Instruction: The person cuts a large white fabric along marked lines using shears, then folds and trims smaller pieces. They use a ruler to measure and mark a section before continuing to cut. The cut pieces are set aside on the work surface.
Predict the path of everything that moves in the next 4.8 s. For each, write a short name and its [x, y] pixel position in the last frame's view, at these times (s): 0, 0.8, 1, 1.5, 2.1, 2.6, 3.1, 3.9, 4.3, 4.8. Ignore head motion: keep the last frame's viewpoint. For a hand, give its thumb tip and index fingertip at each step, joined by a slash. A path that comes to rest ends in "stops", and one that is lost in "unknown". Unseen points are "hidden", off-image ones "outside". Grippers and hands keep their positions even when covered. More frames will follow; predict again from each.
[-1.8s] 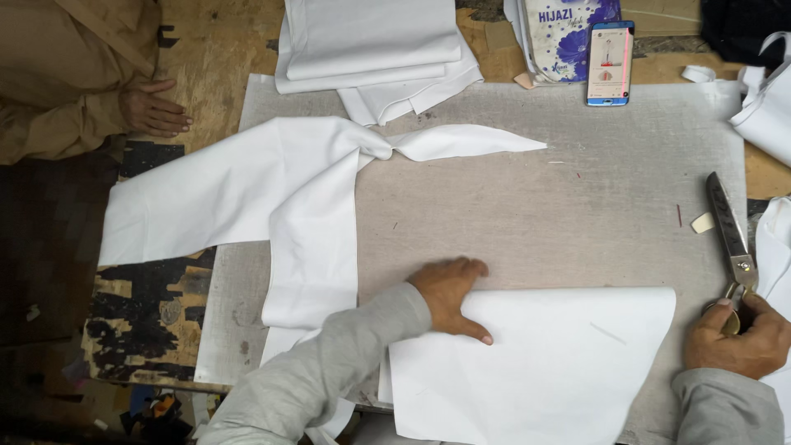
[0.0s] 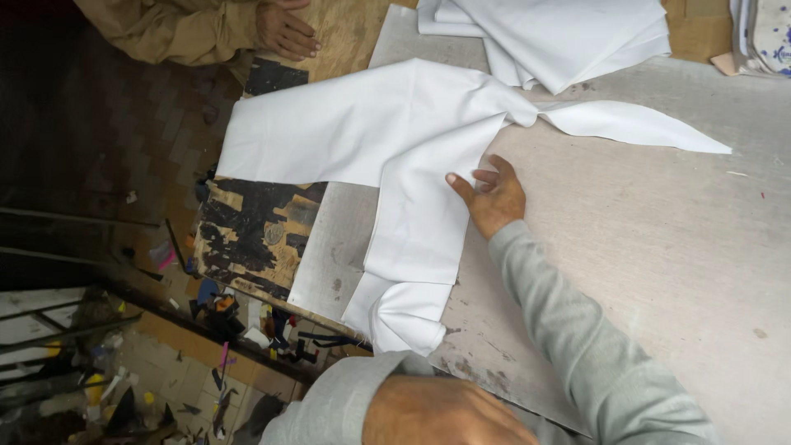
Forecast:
long white fabric remnant: [402, 136] [531, 165] [559, 176] [535, 185] [596, 204] [611, 203] [604, 198] [638, 219] [646, 235] [692, 209]
left hand: outside [288, 203]/[284, 205] [294, 188]/[293, 194] [301, 164]/[288, 155] [460, 218]/[448, 204] [464, 211]/[455, 188] [447, 203]/[434, 185] [460, 243]/[469, 230] [456, 181]/[412, 140] [410, 131]/[409, 113]
right hand: [452, 183]/[491, 161] [682, 156]/[681, 135] [762, 200]/[760, 179] [704, 375]/[712, 360] [468, 246]/[479, 183] [462, 207]/[467, 180] [451, 191]/[441, 181] [666, 369]/outside [770, 354]/outside outside

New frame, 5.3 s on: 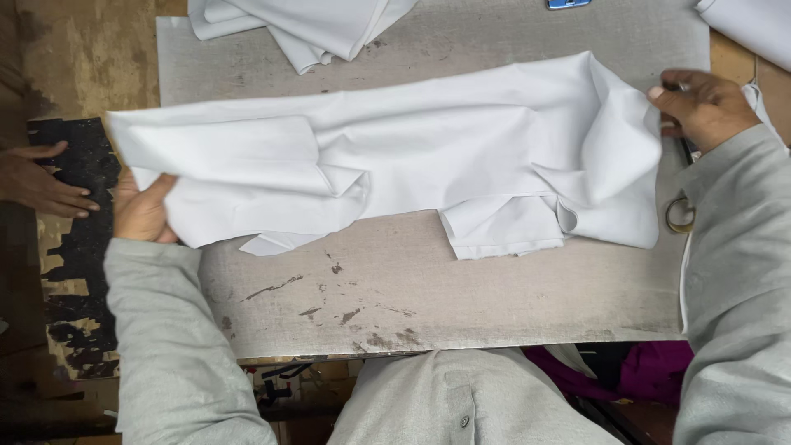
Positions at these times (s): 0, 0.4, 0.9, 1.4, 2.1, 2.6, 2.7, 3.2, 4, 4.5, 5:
long white fabric remnant: [408, 155] [386, 159] [366, 101] [362, 121] [360, 116] [369, 118] [371, 120] [364, 123] [327, 127] [368, 125] [410, 120]
left hand: [175, 163]/[162, 142] [140, 171]/[128, 159] [92, 171]/[66, 156] [195, 210]/[155, 203] [495, 256]/[454, 222] [523, 296]/[526, 259] [521, 322]/[528, 287] [475, 328]/[482, 293] [480, 333]/[497, 336] [461, 166]/[439, 125] unknown
right hand: [661, 81]/[670, 74] [491, 259]/[500, 221] [718, 237]/[701, 203] [737, 340]/[763, 322] [777, 411]/[771, 390] outside outside [739, 334]/outside [538, 393]/[515, 330] [523, 350]/[511, 333] [545, 277]/[519, 266]

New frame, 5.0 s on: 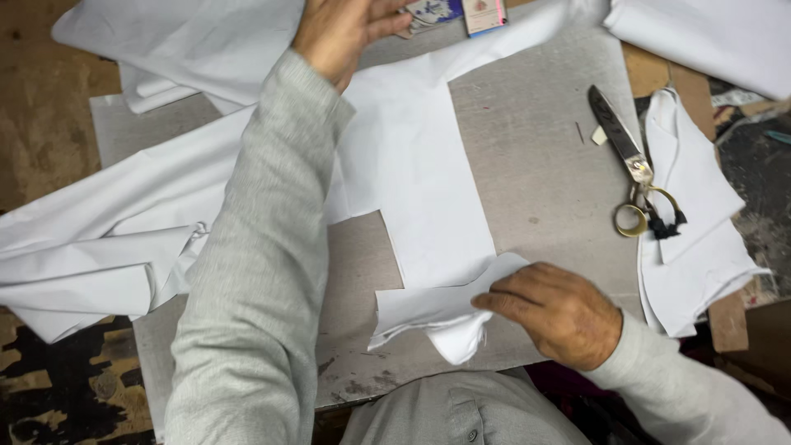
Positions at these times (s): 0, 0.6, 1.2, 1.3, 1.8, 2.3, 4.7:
long white fabric remnant: [352, 167] [280, 184] [264, 181] [265, 183] [267, 180] [245, 189] [361, 201]
right hand: [505, 301]/[478, 295] [422, 104]/[410, 76] [533, 3]/outside outside [428, 136]/[427, 96] [446, 105]/[469, 90] [567, 224]/[584, 211]

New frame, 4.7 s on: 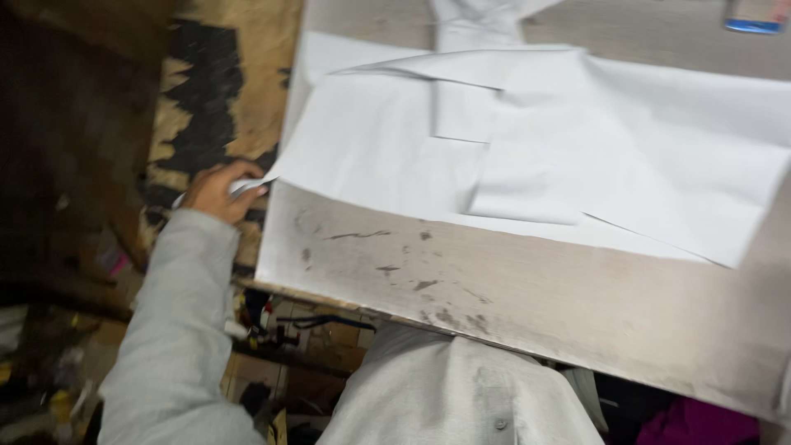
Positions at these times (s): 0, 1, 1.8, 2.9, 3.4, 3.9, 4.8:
brass-handled tailor's shears: hidden [311, 227] [485, 226] [542, 197] [772, 290] hidden hidden
long white fabric remnant: [519, 148] [507, 138] [549, 149] [534, 139] [534, 139] [531, 148] [416, 135]
small forked white fabric scrap: [243, 188] [199, 208] [178, 170] stops
narrow tapered white fabric strip: hidden hidden [482, 46] [491, 99] [541, 258] stops
left hand: [261, 189]/[257, 173] [244, 229]/[242, 201] [472, 60]/[466, 72] [475, 127]/[476, 141] [380, 139]/[352, 107] [416, 162]/[409, 124] [338, 128]/[312, 85]
right hand: [702, 265]/[726, 260] [307, 268]/[329, 275] [482, 252]/[470, 266] [518, 229]/[524, 244] [723, 269]/[750, 286] [700, 229]/[755, 242] [455, 161]/[530, 126]

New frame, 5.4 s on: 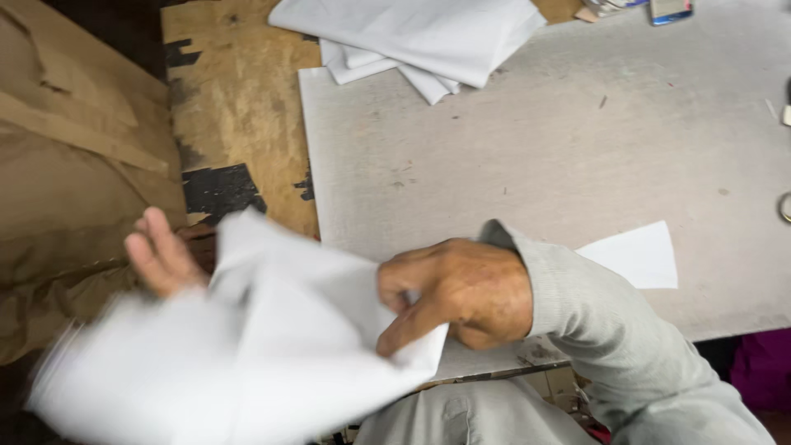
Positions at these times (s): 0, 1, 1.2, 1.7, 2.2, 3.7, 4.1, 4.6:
long white fabric remnant: [247, 346] [305, 211] stops
narrow tapered white fabric strip: [633, 256] [595, 262] [647, 260] hidden hidden hidden hidden hidden
triangular white fabric piece with tail: hidden outside outside outside outside outside [647, 237] [603, 217]
left hand: [258, 277]/[157, 216] [503, 272]/[495, 242] [562, 286]/[553, 250] [482, 307]/[462, 292] [694, 211]/[665, 125] [561, 287]/[552, 288] [450, 270]/[450, 265] [440, 234]/[431, 243]
right hand: [441, 314]/[390, 343] [613, 269]/[643, 241] [616, 268]/[621, 249] outside outside outside [654, 197]/[638, 168] [622, 191]/[632, 163]

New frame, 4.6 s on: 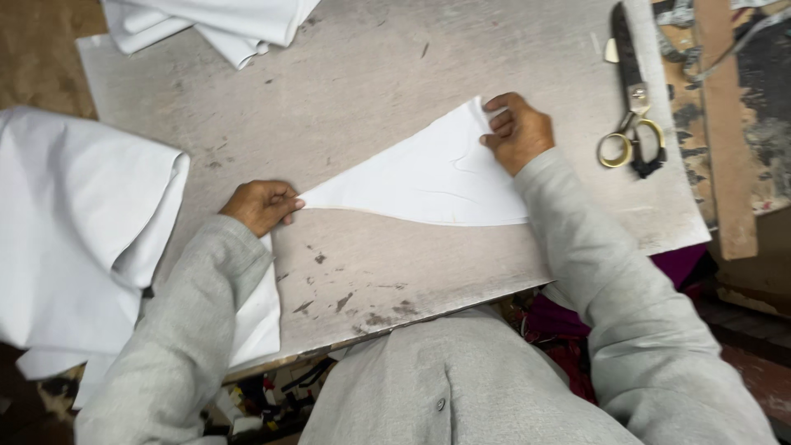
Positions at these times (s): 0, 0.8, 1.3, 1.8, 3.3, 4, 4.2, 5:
short brown cardboard ruler template: hidden hidden hidden hidden hidden [415, 180] [414, 177] [427, 159]
left hand: [300, 208]/[294, 218] [293, 207]/[280, 207] [385, 297]/[373, 233] [419, 270]/[384, 216] [443, 271]/[400, 209] [386, 223]/[366, 183] [384, 223]/[369, 183] [387, 207]/[373, 171]
right hand: [480, 145]/[487, 113] [486, 174]/[491, 164] [681, 118]/[717, 87] [713, 44]/[715, 30] unknown

